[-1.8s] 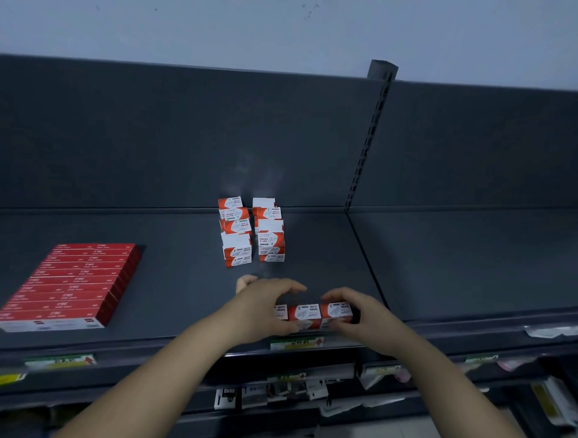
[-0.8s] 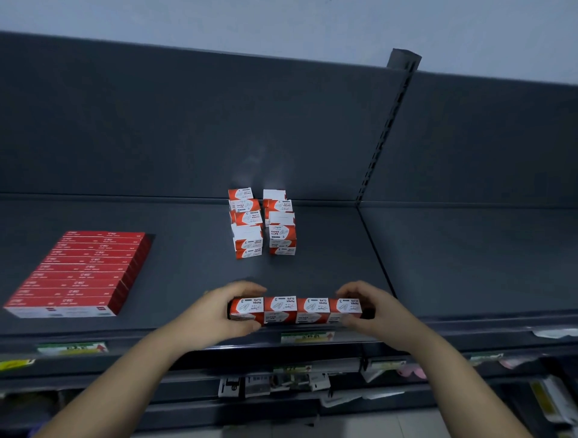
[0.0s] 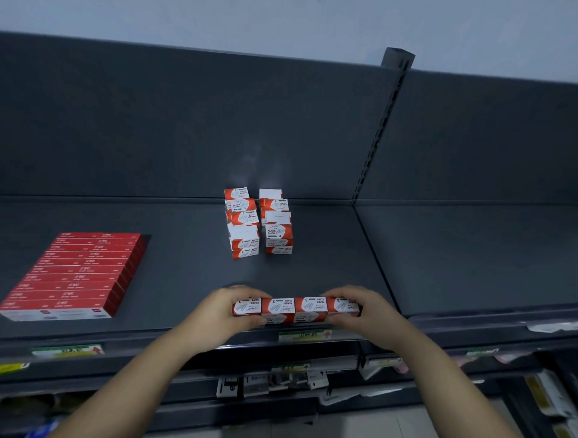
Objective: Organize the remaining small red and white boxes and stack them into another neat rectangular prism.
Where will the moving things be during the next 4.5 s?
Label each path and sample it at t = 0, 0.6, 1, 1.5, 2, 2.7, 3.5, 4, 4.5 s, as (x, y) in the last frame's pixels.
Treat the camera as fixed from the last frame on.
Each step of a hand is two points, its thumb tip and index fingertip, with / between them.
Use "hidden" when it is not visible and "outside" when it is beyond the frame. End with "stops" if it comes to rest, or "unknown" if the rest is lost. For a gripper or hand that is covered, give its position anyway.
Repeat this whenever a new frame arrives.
small red and white paper clip box: (244, 236) (244, 236) (244, 236) (245, 236) (245, 234) (270, 214) (266, 210) (261, 222) (253, 271)
small red and white paper clip box: (279, 233) (279, 233) (279, 233) (277, 233) (288, 236) (305, 212) (303, 207) (297, 222) (285, 274)
left hand: (264, 322)/(274, 300) (267, 321)/(276, 300) (271, 318)/(275, 291) (246, 252)/(245, 221) (243, 244)/(243, 225) (260, 204)/(273, 217) (249, 199)/(265, 206) (250, 215)/(261, 217) (250, 276)/(252, 266)
right hand: (326, 319)/(320, 300) (326, 319)/(320, 300) (328, 314)/(321, 292) (284, 248)/(280, 218) (286, 250)/(285, 226) (299, 226)/(300, 204) (298, 222)/(299, 192) (292, 236)/(292, 214) (282, 277)/(283, 265)

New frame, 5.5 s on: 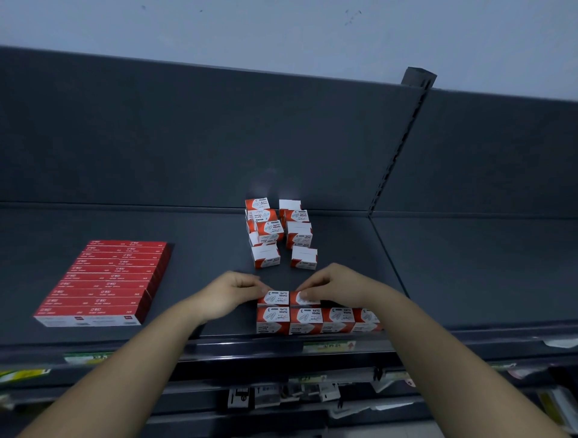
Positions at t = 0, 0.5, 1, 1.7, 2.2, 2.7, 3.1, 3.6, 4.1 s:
small red and white paper clip box: (266, 256) (266, 256) (266, 256) (265, 256) (268, 263) (280, 253) (286, 243) (296, 242) (317, 247)
small red and white paper clip box: (304, 257) (304, 257) (304, 257) (303, 256) (304, 261) (313, 253) (319, 244) (330, 246) (351, 251)
left hand: (264, 291)/(273, 295) (265, 291)/(275, 295) (251, 266)/(257, 256) (256, 265)/(260, 252) (255, 248)/(264, 246) (267, 235)/(277, 250) (272, 223)/(281, 238) (281, 223)/(290, 237) (304, 228)/(307, 241)
right hand: (299, 293)/(294, 293) (297, 296)/(292, 295) (315, 261)/(311, 254) (306, 253)/(302, 246) (314, 246)/(307, 261) (324, 237)/(310, 251) (331, 227)/(313, 235) (340, 225)/(324, 240) (363, 232)/(341, 242)

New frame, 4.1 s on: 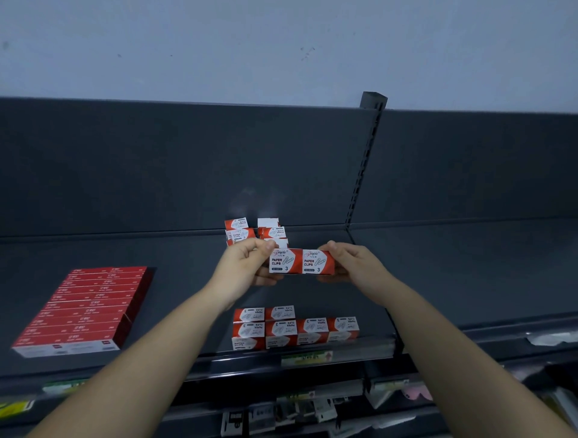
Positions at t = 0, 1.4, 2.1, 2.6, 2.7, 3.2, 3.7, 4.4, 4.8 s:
small red and white paper clip box: (285, 261) (312, 307) (309, 311) stops
small red and white paper clip box: (318, 262) (339, 303) (338, 311) stops
left hand: (272, 243)/(278, 256) (311, 289)/(314, 295) (309, 294)/(312, 302) (248, 268)/(263, 269) (234, 272)/(252, 273) (230, 277)/(254, 273) (232, 266)/(247, 266) (244, 264)/(246, 239) (244, 263)/(247, 239)
right hand: (328, 243)/(311, 255) (344, 294)/(340, 295) (341, 304)/(334, 305) (359, 287)/(349, 279) (359, 284)/(347, 277) (339, 281)/(328, 274) (332, 279)/(323, 275) (284, 263)/(281, 238) (271, 263)/(281, 242)

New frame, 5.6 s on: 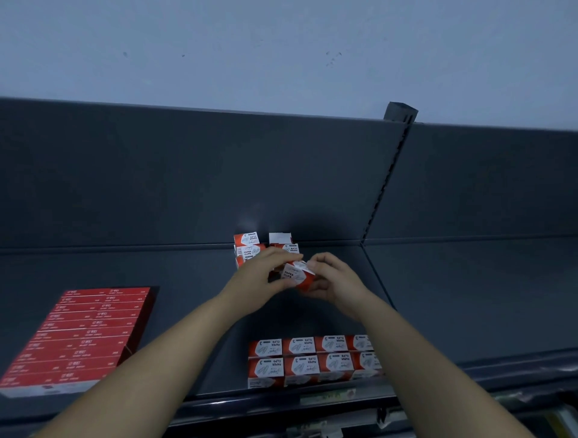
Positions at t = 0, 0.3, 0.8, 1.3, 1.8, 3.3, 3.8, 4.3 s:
small red and white paper clip box: (278, 270) (281, 273) (281, 281) (291, 270) (282, 271) (270, 305) (267, 324) (266, 328)
small red and white paper clip box: (298, 275) (305, 277) (310, 288) (313, 270) (314, 267) (303, 303) (303, 321) (298, 326)
left hand: (295, 280)/(302, 254) (303, 283)/(305, 257) (305, 292)/(311, 266) (293, 276)/(288, 254) (279, 274)/(277, 259) (273, 312)/(271, 288) (264, 310)/(273, 311) (263, 319)/(272, 321)
right hand: (305, 265)/(305, 267) (311, 259)/(305, 267) (306, 268)/(293, 270) (316, 258)/(297, 266) (316, 260)/(303, 261) (300, 306)/(300, 291) (303, 315)/(295, 309) (297, 323)/(288, 319)

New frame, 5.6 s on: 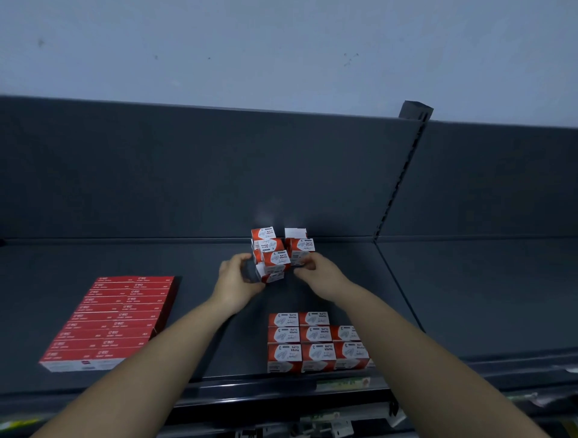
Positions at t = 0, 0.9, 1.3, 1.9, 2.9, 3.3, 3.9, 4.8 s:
small red and white paper clip box: (275, 260) (268, 274) (279, 264) (299, 264) (309, 267) (338, 278) (346, 309) (342, 315)
small red and white paper clip box: (303, 259) (308, 260) (316, 270) (331, 263) (340, 267) (366, 280) (374, 308) (373, 316)
left hand: (263, 287)/(250, 258) (261, 270)/(257, 271) (267, 246)/(275, 267) (285, 245)/(288, 273) (300, 255)/(309, 263) (334, 274)/(334, 269) (349, 297)/(341, 300) (340, 304)/(336, 313)
right hand: (295, 268)/(298, 259) (310, 260)/(308, 265) (311, 265)/(308, 248) (338, 245)/(321, 251) (346, 264)/(334, 253) (359, 288)/(354, 272) (365, 310)/(363, 300) (371, 309)/(363, 311)

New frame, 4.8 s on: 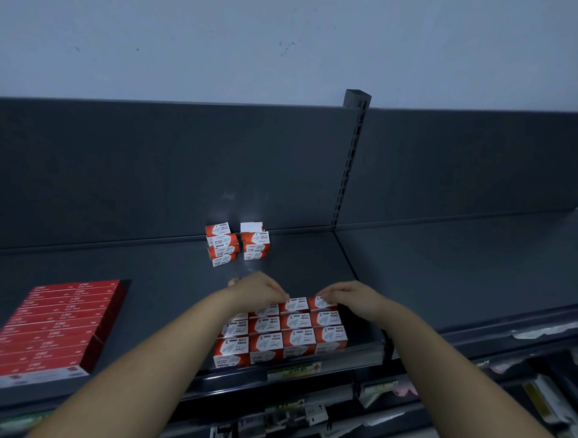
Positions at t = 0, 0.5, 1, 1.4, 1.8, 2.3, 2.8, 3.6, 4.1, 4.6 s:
small red and white paper clip box: (223, 241) (223, 241) (223, 241) (223, 241) (223, 241) (223, 241) (224, 242) (233, 244) (235, 249) (243, 252)
small red and white paper clip box: (256, 238) (256, 238) (256, 238) (256, 238) (256, 238) (256, 238) (256, 239) (257, 247) (270, 255) (271, 252)
left hand: (291, 294)/(288, 303) (292, 295)/(292, 303) (220, 279)/(232, 276) (216, 291)/(225, 281) (224, 294)/(229, 281) (209, 277)/(209, 267) (227, 259)/(213, 239) (229, 250)/(219, 238) (228, 260)/(226, 238) (237, 267)/(236, 243)
right hand: (322, 296)/(314, 299) (323, 298)/(312, 301) (334, 282)/(320, 280) (327, 281)/(313, 281) (315, 292)/(306, 292) (320, 267)/(311, 268) (261, 241)/(268, 245) (258, 250)/(263, 249) (265, 247)/(270, 230) (274, 237)/(262, 235)

